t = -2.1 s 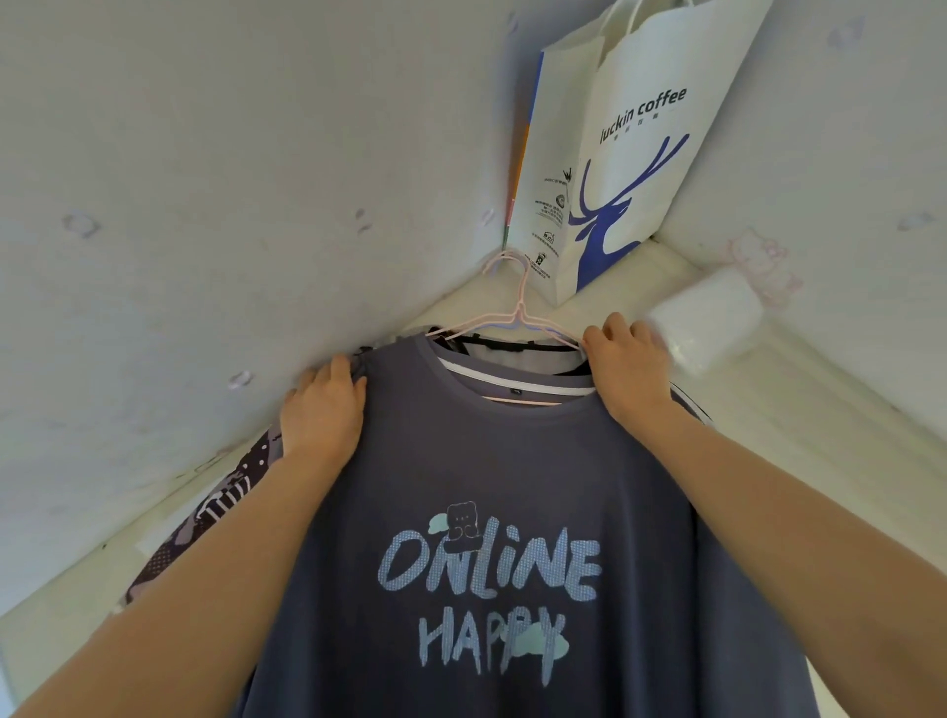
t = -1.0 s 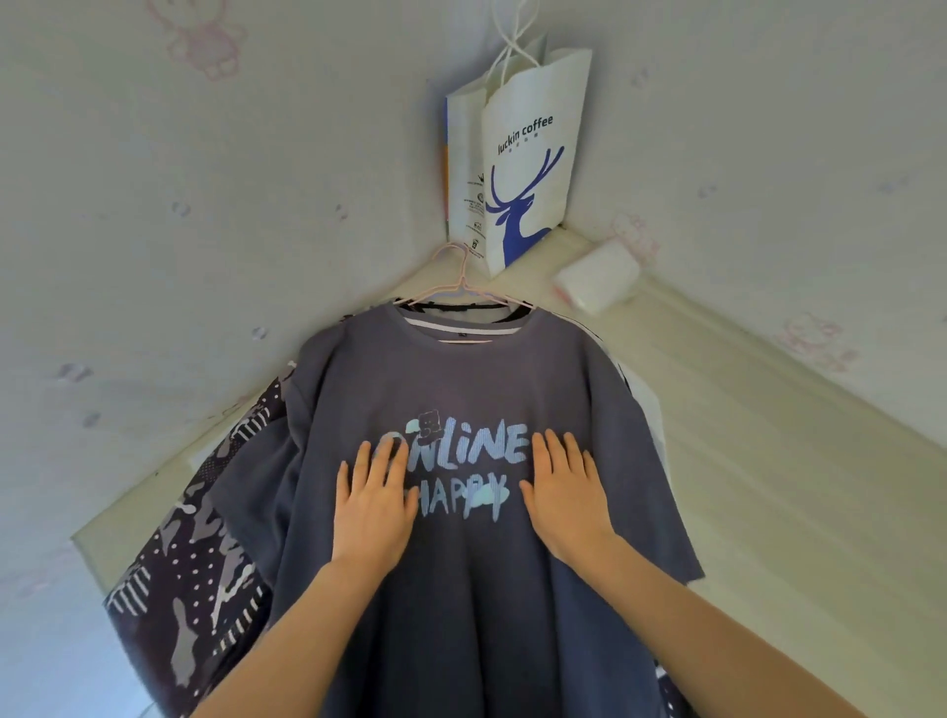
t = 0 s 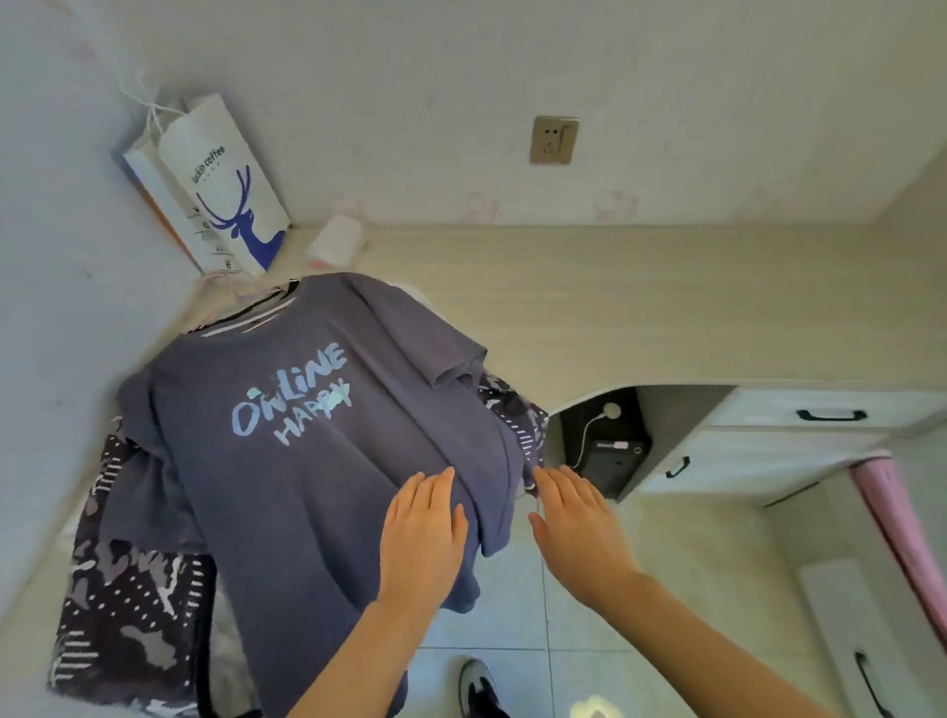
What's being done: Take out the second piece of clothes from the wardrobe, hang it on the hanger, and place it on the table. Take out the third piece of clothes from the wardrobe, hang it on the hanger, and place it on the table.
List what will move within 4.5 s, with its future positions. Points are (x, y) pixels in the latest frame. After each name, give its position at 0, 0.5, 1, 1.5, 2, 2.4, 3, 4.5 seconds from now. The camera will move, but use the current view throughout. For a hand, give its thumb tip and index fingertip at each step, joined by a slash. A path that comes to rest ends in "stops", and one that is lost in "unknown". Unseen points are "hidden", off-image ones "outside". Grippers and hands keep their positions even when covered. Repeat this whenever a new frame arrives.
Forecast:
left hand: (460, 526)/(448, 485) (778, 695)/(770, 640) outside outside outside outside outside outside
right hand: (528, 539)/(537, 484) outside/(868, 713) outside outside outside outside outside outside

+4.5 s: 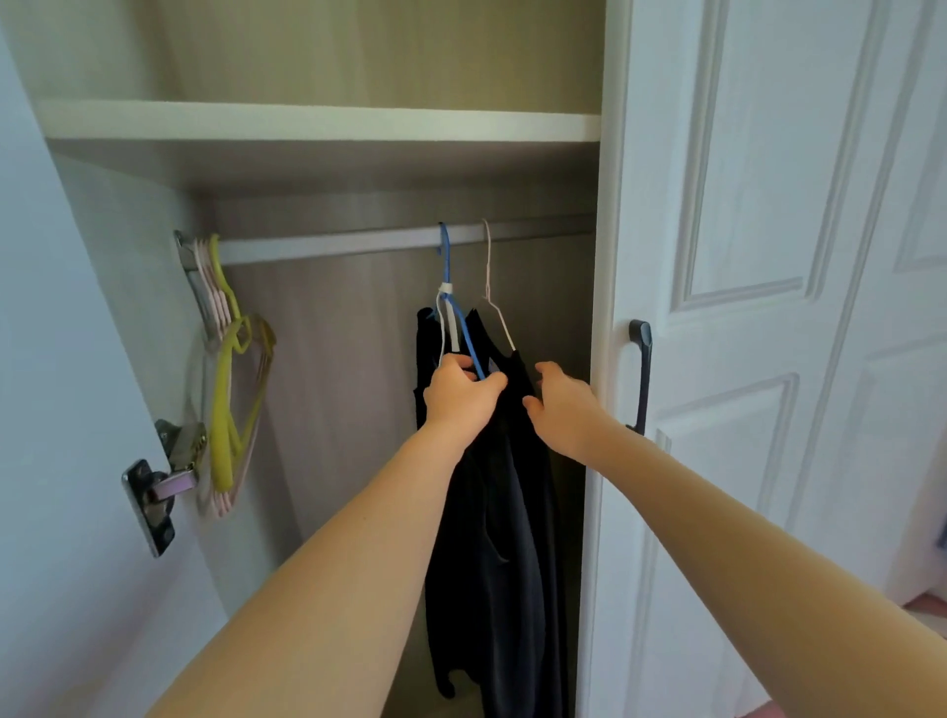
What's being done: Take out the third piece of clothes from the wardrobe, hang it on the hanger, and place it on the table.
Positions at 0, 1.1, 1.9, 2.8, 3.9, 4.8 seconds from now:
black drawstring pants on blue hanger: (481, 540) (453, 490) (453, 503) outside hidden hidden
black top on pink hanger: (536, 489) (505, 478) (516, 494) (587, 676) hidden hidden
left hand: (499, 376)/(473, 358) (460, 309)/(467, 308) (437, 283)/(444, 278) (441, 428)/(455, 434) unknown
right hand: (523, 395)/(536, 363) (509, 331)/(494, 318) (523, 313)/(504, 305) (583, 472)/(546, 477) unknown

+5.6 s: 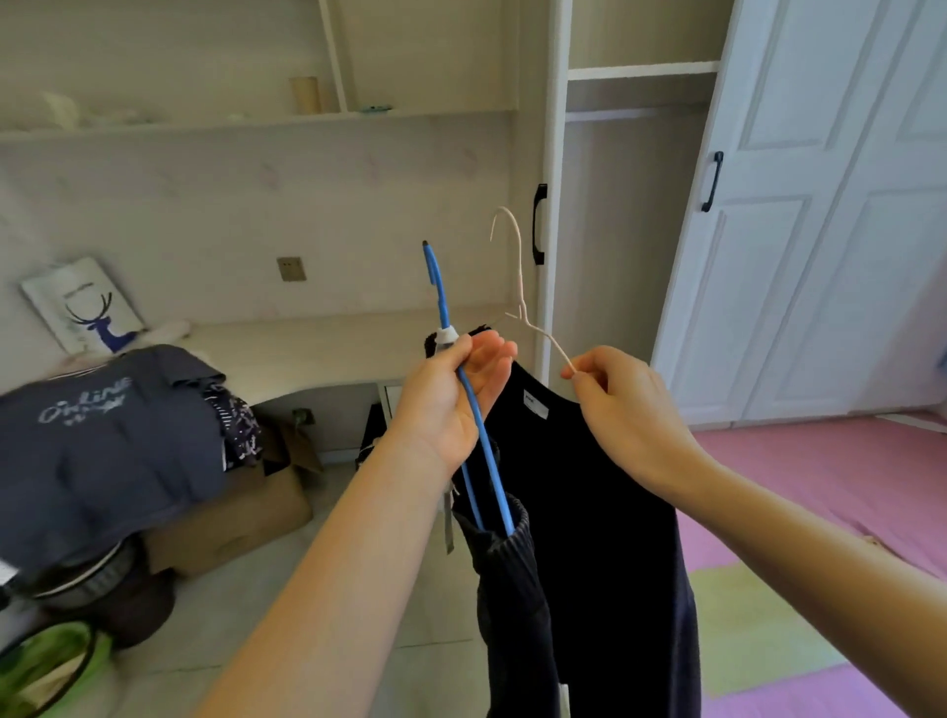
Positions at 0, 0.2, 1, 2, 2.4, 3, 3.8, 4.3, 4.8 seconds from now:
black drawstring pants on blue hanger: (515, 622) (500, 636) (381, 533) (248, 443) (211, 433) (121, 438) (52, 364) (50, 334) (90, 388)
black top on pink hanger: (614, 570) (584, 561) (344, 440) (210, 355) (149, 351) outside outside outside outside
left hand: (471, 339)/(501, 338) (437, 362)/(468, 361) (267, 343)/(290, 336) (183, 333)/(182, 310) (69, 374)/(44, 357) outside outside outside outside
right hand: (588, 366)/(562, 374) (538, 366)/(515, 375) (315, 369)/(305, 382) (208, 332)/(217, 330) (165, 324)/(174, 324) (59, 291)/(73, 293) (21, 234)/(37, 238) (14, 217)/(31, 223) (49, 281)/(64, 285)

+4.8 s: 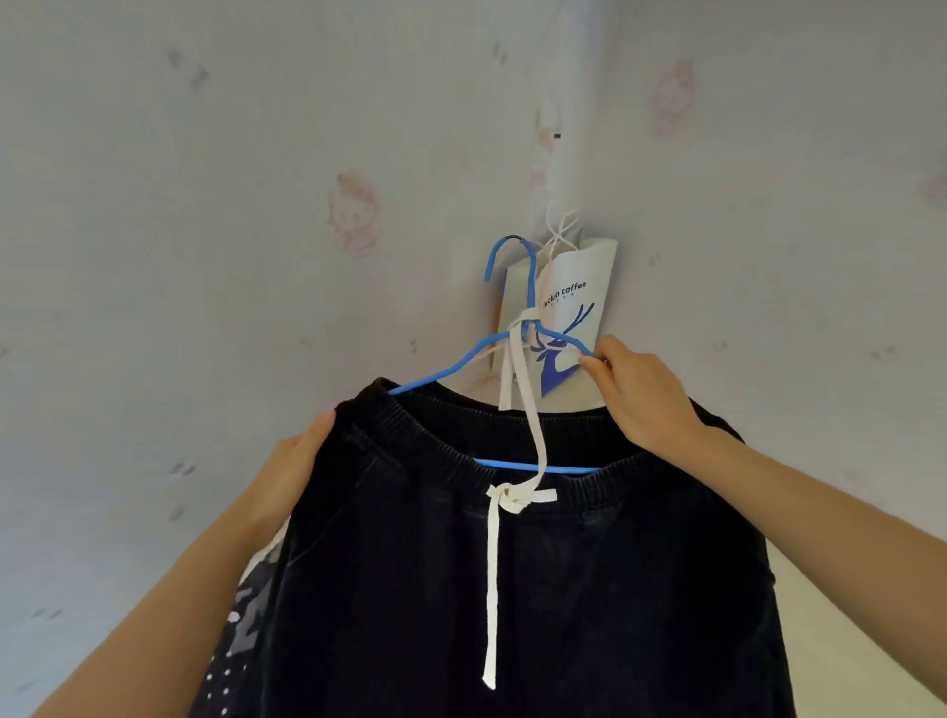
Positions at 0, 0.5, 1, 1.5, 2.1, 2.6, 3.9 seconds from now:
black drawstring pants on blue hanger: (518, 607) (509, 621) (502, 604) (505, 602) (515, 626) (481, 652) (481, 652)
black top on pink hanger: (466, 400) (466, 439) (472, 415) (476, 424) (478, 431) hidden outside
left hand: (335, 410)/(367, 433) (339, 484)/(341, 502) (365, 445)/(354, 453) (375, 450)/(370, 454) (399, 486)/(383, 452) (414, 547)/(400, 510) outside
right hand: (584, 356)/(603, 373) (546, 399)/(554, 408) (540, 382)/(551, 393) (538, 401)/(545, 409) (541, 422)/(547, 415) (572, 525)/(580, 484) outside

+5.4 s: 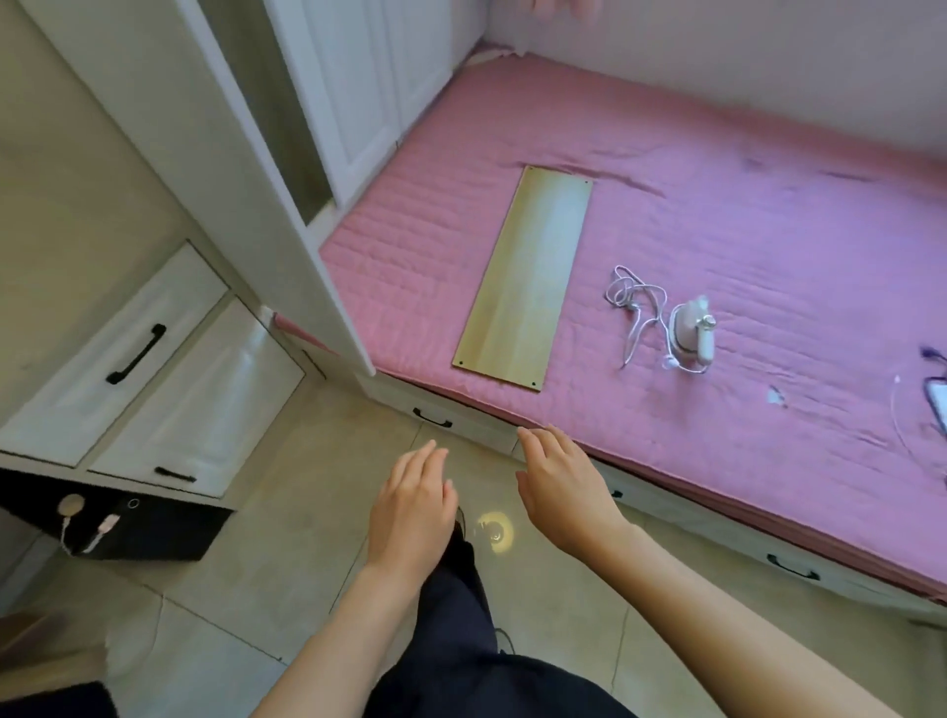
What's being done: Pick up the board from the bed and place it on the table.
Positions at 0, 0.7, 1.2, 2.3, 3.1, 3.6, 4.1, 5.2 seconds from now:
long wooden board: (527, 274) (527, 274) (527, 274) (527, 274) (519, 309) (517, 313) (514, 322) (490, 342)
left hand: (445, 485)/(440, 454) (502, 320)/(502, 302) (511, 298)/(508, 288) (494, 305)/(481, 294) (476, 349)/(457, 343) (487, 304)/(477, 300) (477, 318)/(469, 307) (465, 334)/(459, 329)
right hand: (527, 479)/(526, 435) (577, 355)/(571, 344) (581, 308)/(577, 298) (555, 320)/(563, 323) (540, 360)/(544, 356) (553, 320)/(550, 323) (539, 334)/(542, 341) (513, 315)/(505, 298)

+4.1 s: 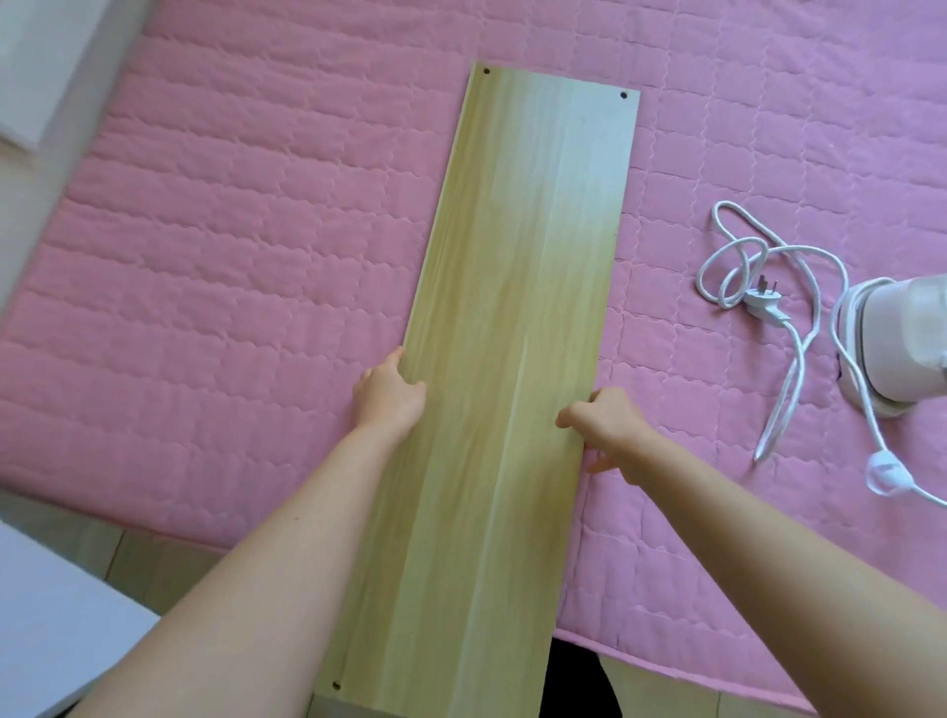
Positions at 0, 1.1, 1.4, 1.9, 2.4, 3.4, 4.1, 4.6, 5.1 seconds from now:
long wooden board: (500, 385) (432, 513) (433, 554) (500, 588) (539, 665) hidden hidden hidden hidden
left hand: (417, 389)/(398, 350) (381, 487)/(365, 469) (384, 518)/(383, 482) (448, 605)/(445, 571) outside/(515, 687) unknown
right hand: (563, 424)/(569, 428) (495, 429)/(469, 370) (479, 416)/(401, 385) (510, 451)/(494, 454) (599, 486)/(561, 514) unknown

